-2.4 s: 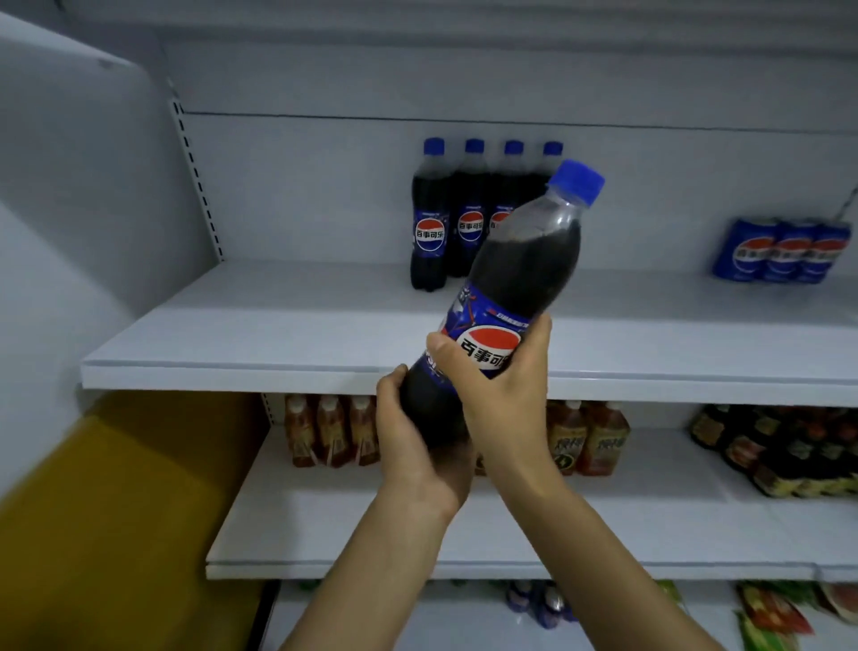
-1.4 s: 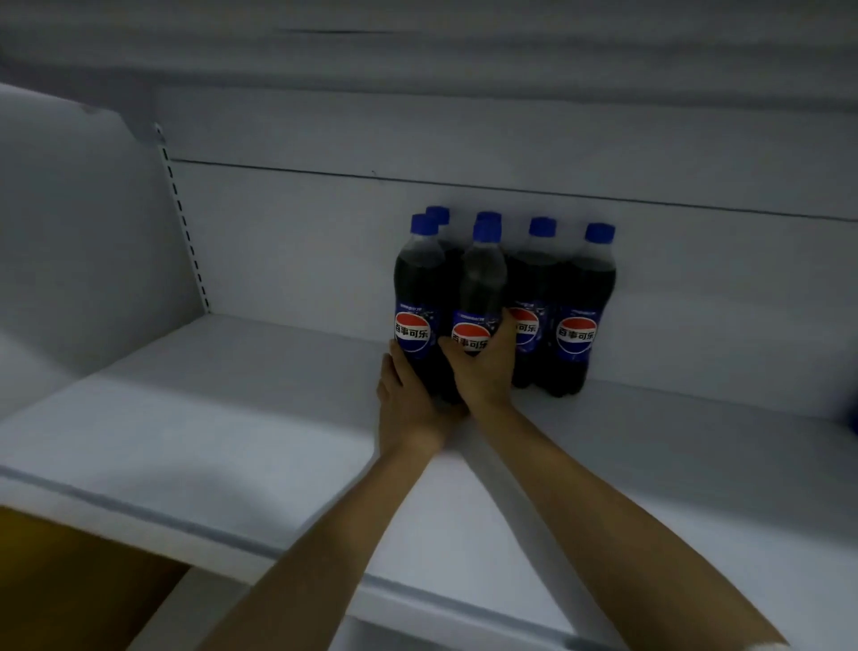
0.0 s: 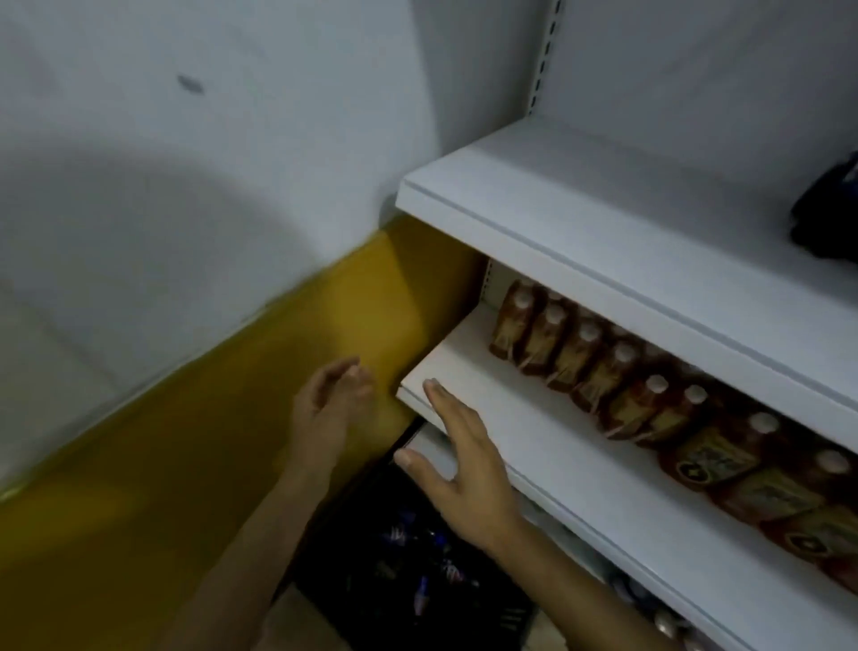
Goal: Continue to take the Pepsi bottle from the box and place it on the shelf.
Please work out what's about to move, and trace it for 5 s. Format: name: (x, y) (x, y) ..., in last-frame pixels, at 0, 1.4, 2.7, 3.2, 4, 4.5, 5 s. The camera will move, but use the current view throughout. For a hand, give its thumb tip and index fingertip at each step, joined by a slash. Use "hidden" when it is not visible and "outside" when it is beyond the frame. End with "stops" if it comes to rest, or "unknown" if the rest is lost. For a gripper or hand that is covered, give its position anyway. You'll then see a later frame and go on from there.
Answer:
Pepsi bottle with blue cap: hidden (368, 600) hidden (562, 463) outside outside outside
left hand: (357, 367)/(363, 360) (356, 578)/(364, 560) unknown
right hand: (397, 446)/(420, 376) (353, 586)/(359, 586) (423, 459)/(376, 514) (540, 414)/(551, 404) outside outside outside

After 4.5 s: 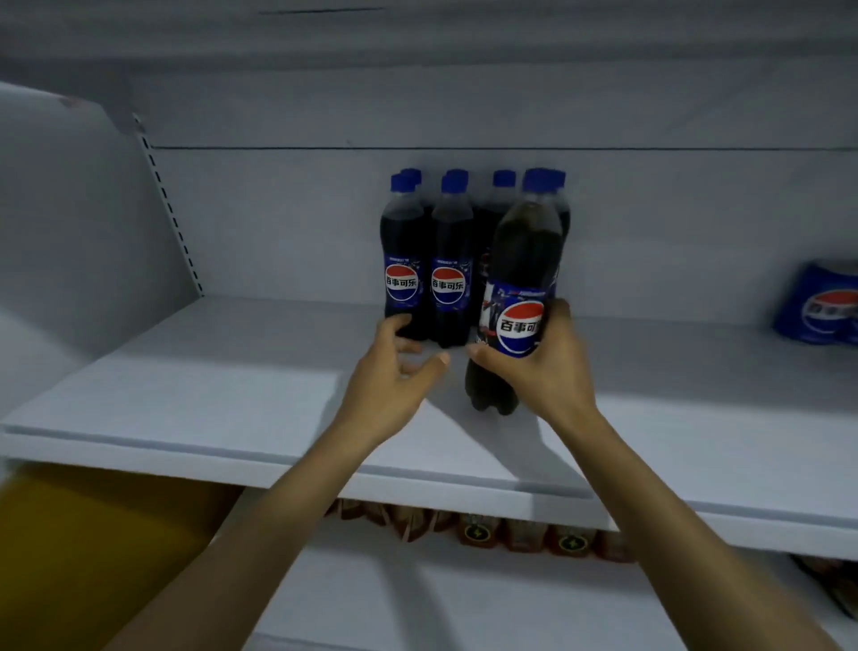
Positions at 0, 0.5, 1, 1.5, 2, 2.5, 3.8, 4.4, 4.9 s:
Pepsi bottle with blue cap: (517, 295) (497, 269) (500, 263) (498, 272) stops
left hand: (445, 352)/(411, 310) (458, 324)/(386, 291) (454, 329)/(384, 293) (417, 315)/(367, 303) (54, 628)/(72, 612) outside outside outside outside
right hand: (470, 350)/(524, 303) (464, 320)/(511, 278) (473, 332)/(509, 284) (450, 334)/(490, 305) outside outside outside outside unknown

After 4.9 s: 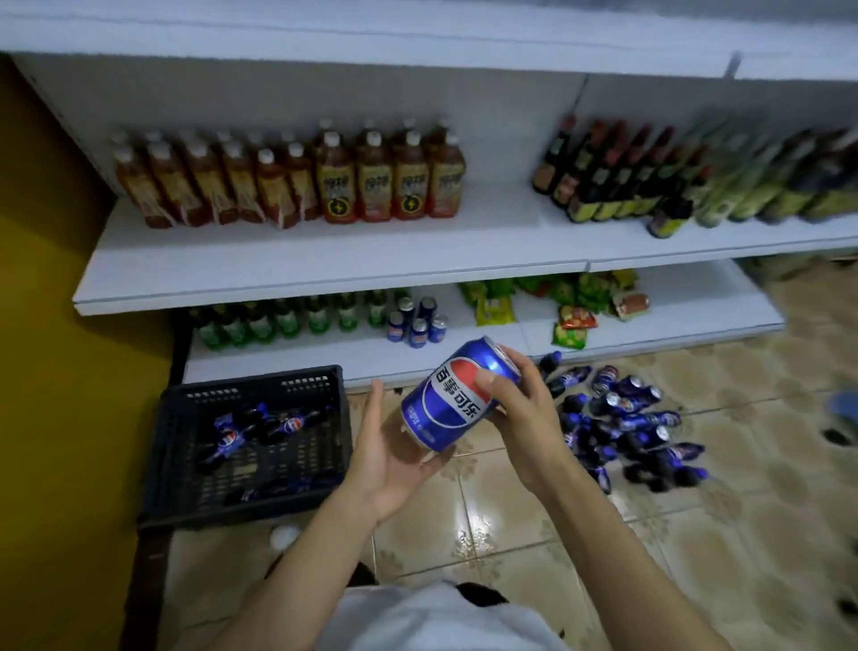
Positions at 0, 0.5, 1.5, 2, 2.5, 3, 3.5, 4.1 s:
blue Pepsi can: (459, 395) (655, 308) outside outside outside outside hidden hidden
left hand: (381, 377)/(437, 395) (607, 295)/(664, 325) outside outside outside outside (400, 45)/(366, 45) (231, 449)/(242, 449)
right hand: (477, 380)/(482, 348) (692, 287)/(683, 247) outside outside outside outside (451, 35)/(433, 24) (326, 328)/(326, 337)

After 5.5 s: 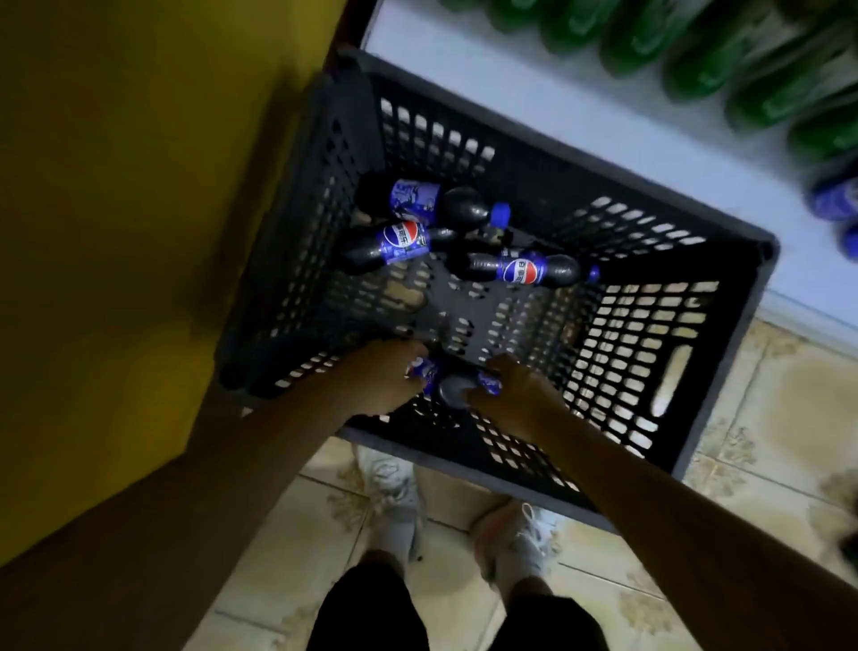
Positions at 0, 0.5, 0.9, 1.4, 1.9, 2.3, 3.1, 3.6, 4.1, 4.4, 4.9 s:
Pepsi bottle with blue cap: (434, 378) (451, 381) hidden hidden hidden hidden hidden hidden hidden hidden hidden
left hand: (423, 378)/(423, 356) (433, 411)/(437, 343) outside/(610, 448) unknown
right hand: (465, 393)/(486, 368) (456, 387)/(489, 411) unknown

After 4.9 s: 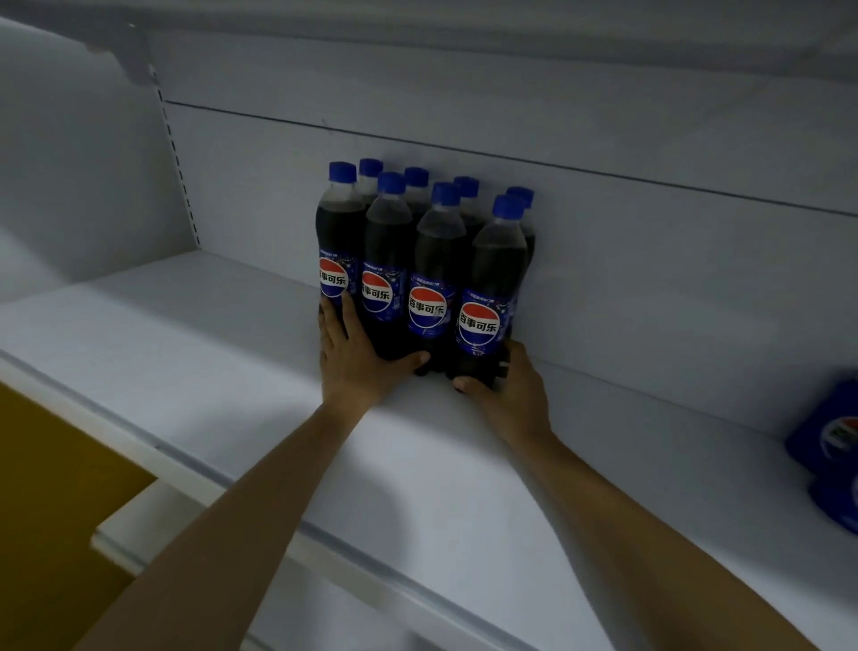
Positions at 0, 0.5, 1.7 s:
left hand: (426, 352)/(342, 286) (337, 370)/(219, 304) outside
right hand: (455, 380)/(492, 336) (451, 373)/(509, 322) outside

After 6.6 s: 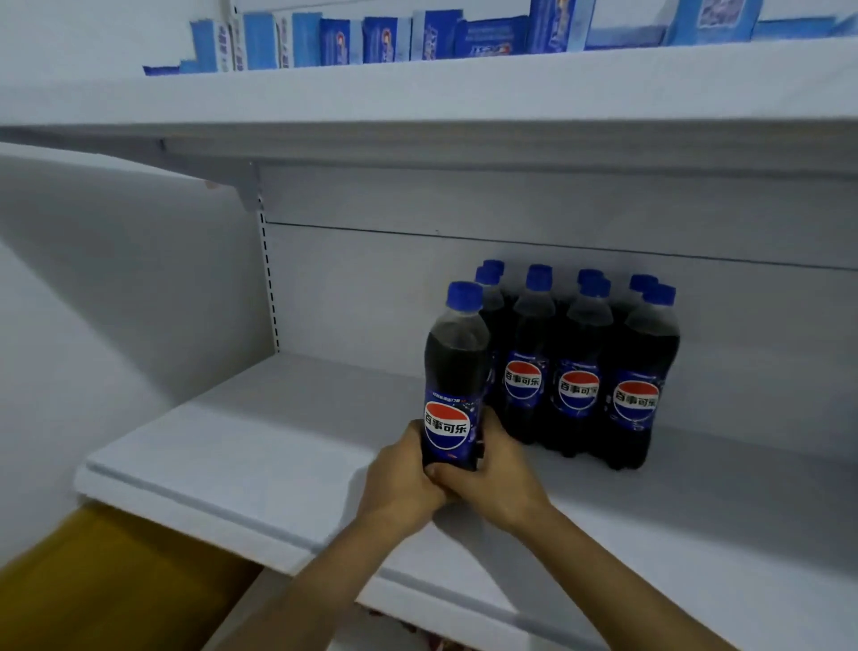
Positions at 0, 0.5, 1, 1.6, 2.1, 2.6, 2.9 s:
Pepsi bottle with blue cap: (454, 389) (465, 370) (467, 369) (461, 369) hidden hidden hidden
right hand: (425, 472)/(453, 404) (443, 447)/(466, 392) (445, 444)/(471, 402) (461, 418)/(493, 396) outside outside outside

